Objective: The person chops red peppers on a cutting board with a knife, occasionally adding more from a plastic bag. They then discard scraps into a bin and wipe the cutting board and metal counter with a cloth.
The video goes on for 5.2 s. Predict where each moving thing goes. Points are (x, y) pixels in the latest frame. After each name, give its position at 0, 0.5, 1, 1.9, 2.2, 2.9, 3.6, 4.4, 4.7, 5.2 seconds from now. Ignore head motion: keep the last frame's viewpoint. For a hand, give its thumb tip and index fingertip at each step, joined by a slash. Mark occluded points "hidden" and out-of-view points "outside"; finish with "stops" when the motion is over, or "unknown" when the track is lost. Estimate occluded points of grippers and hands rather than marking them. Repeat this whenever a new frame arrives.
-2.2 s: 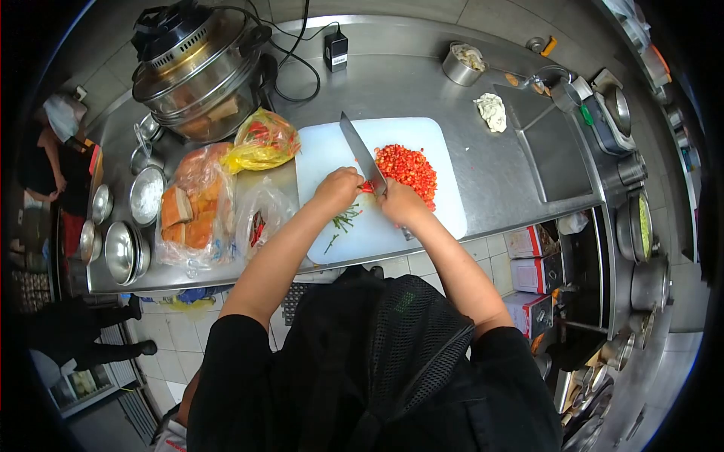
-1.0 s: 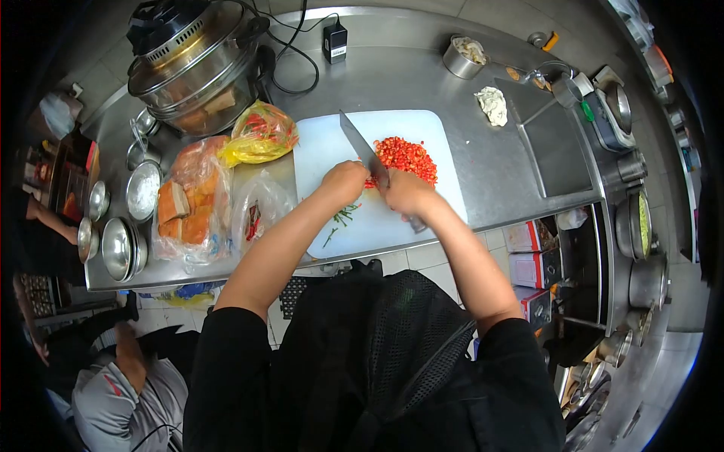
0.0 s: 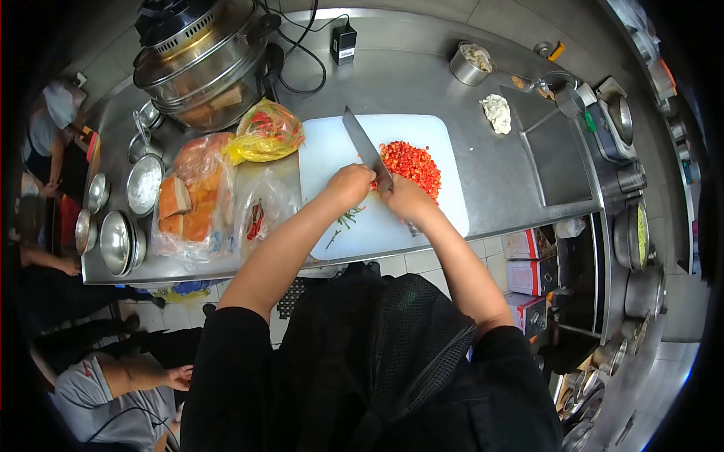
steel cleaver: (368, 151) (368, 154) (369, 155) (368, 155) (366, 155) (373, 158) (387, 158) (397, 188) (391, 192) (396, 196)
left hand: (368, 184)/(366, 182) (362, 185)/(364, 186) (368, 186)/(365, 184) (362, 185)/(362, 185) (362, 183)/(363, 183) (356, 185)/(355, 186) (360, 213)/(333, 182) (361, 208)/(355, 193) (357, 206)/(354, 198) (318, 196)/(316, 184)
right hand: (386, 183)/(390, 189) (386, 194)/(390, 190) (390, 191)/(391, 190) (388, 194)/(390, 186) (384, 195)/(386, 188) (393, 198)/(392, 189) (399, 203)/(398, 199) (417, 228)/(414, 225) (413, 234)/(407, 228) (417, 239)/(414, 234)

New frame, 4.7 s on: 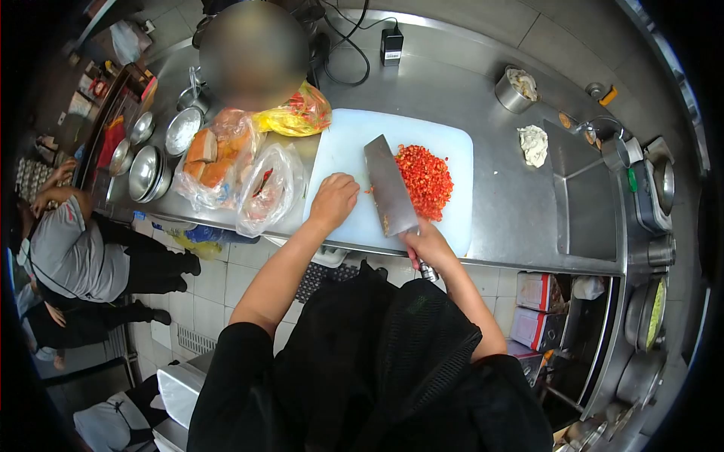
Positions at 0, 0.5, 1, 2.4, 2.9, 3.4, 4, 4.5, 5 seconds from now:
steel cleaver: (391, 189) (395, 193) (369, 217) (207, 384) (201, 429) (196, 408) (199, 381) (237, 364) (247, 342)
left hand: (358, 195)/(357, 187) (322, 175)/(325, 165) (353, 173)/(348, 160) (167, 397)/(154, 397) (198, 439)/(196, 440) (227, 450)/(224, 449) (227, 430)/(229, 427) (276, 403)/(282, 400) (284, 403)/(290, 401)
right hand: (401, 234)/(399, 228) (404, 240)/(405, 236) (368, 263)/(373, 262) (235, 391)/(236, 385) (214, 426)/(215, 422) (212, 404)/(211, 400) (215, 377)/(215, 373) (259, 354)/(257, 349) (282, 344)/(280, 335)

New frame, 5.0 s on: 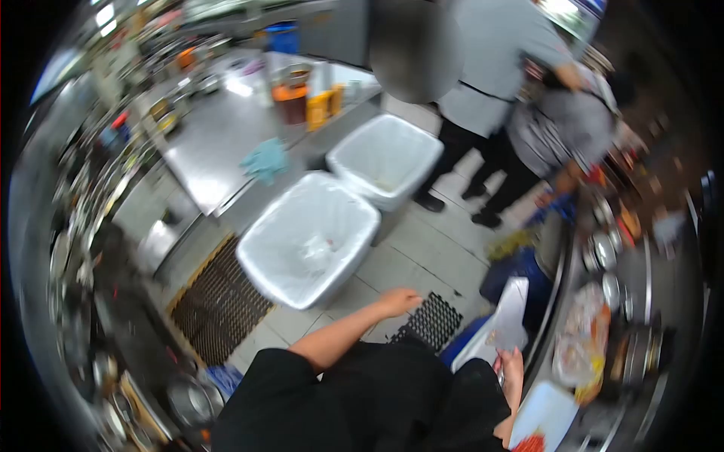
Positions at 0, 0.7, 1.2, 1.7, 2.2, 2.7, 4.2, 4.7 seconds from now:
steel cleaver: (510, 316) (543, 423) (545, 438) (546, 438) (541, 433) (541, 433) (543, 434) (542, 440)
clear plastic bag of red chilies: (574, 359) (574, 359) (574, 366) (563, 365) (568, 361) (558, 367) (565, 360) (571, 361)
bunch of red chilies: hidden hidden hidden hidden hidden (568, 362) hidden (592, 331)
left hand: (421, 299)/(411, 301) (435, 315)/(425, 314) (581, 359)/(584, 355) (554, 379)/(553, 380) (577, 350)/(579, 350) (560, 382)/(561, 386) (574, 349)/(577, 352) (589, 326)/(590, 326)
right hand: (500, 349)/(502, 347) (516, 433)/(513, 437) (523, 450)/(521, 450) stops

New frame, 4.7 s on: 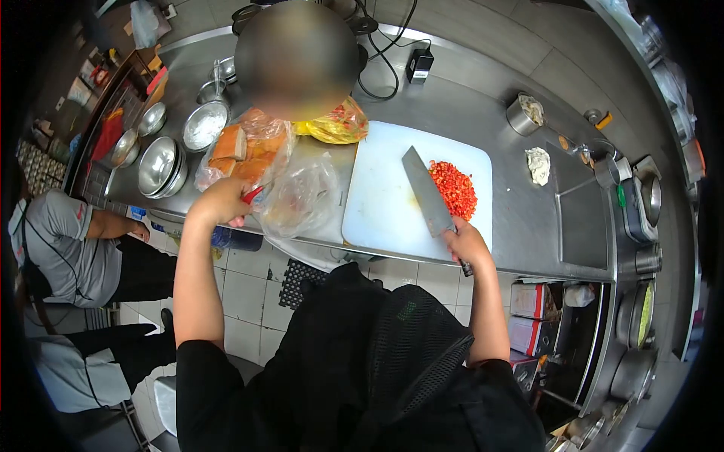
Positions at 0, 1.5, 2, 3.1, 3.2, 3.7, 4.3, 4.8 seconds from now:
bunch of red chilies: (251, 194) (388, 170) (392, 180) (401, 179) (398, 179) (391, 175) (400, 175) (399, 176)
left hand: (246, 210)/(245, 206) (385, 161)/(392, 158) (379, 187)/(373, 181) (388, 182)/(392, 176) (386, 174)/(388, 167) (365, 174)/(365, 171) (395, 168)/(398, 165) (390, 171)/(395, 169)

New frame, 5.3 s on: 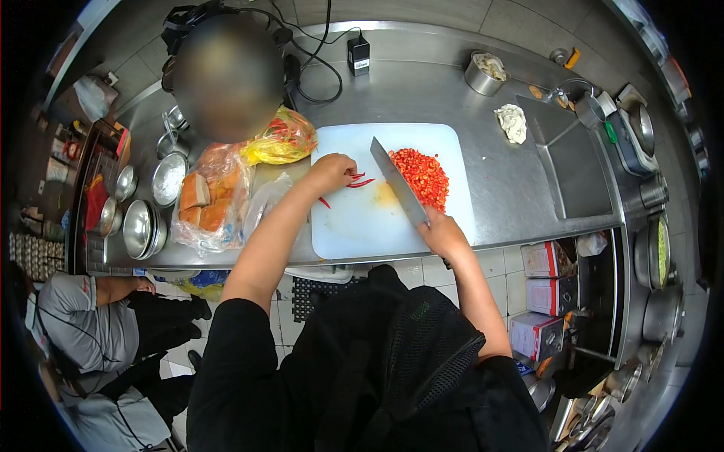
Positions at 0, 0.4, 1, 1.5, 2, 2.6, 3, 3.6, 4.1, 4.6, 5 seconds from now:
steel cleaver: (399, 184) (399, 184) (394, 177) (371, 170) (372, 168) (371, 169) (368, 168) (370, 173) (367, 169) stops
bunch of red chilies: (358, 179) (356, 180) (365, 190) (374, 201) stops
left hand: (351, 177)/(351, 174) (343, 184)/(349, 176) (355, 198)/(357, 193) (362, 207)/(364, 204) (364, 205)/(368, 205) (367, 207)/(372, 205) (371, 210)/(373, 198) (364, 203)/(368, 202) (365, 204)/(370, 202) stops

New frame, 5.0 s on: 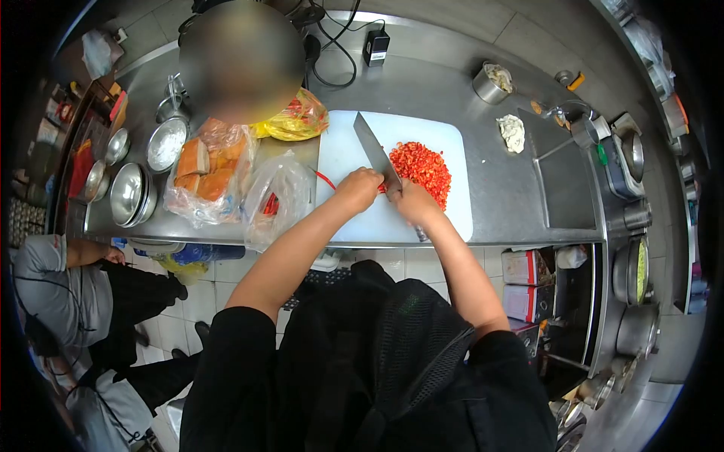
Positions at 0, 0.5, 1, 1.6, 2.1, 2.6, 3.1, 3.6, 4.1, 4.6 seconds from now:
steel cleaver: (378, 155) (379, 158) (378, 159) (377, 160) (373, 161) (374, 162) (396, 163) (346, 175) hidden hidden
left hand: (376, 192)/(374, 187) (375, 190)/(374, 186) (373, 190)/(370, 187) (374, 190)/(372, 187) (367, 190)/(369, 189) (367, 189)/(367, 190) (342, 195)/(344, 192) (291, 285)/(287, 295) (307, 389)/(297, 389) (222, 414)/(230, 412)
right hand: (395, 193)/(399, 192) (396, 192)/(398, 191) (394, 185)/(396, 195) (392, 186)/(396, 192) (389, 198)/(393, 197) (390, 195)/(393, 197) (408, 198)/(410, 197) (373, 220)/(377, 203) (287, 209)/(294, 203) (155, 336)/(160, 337)

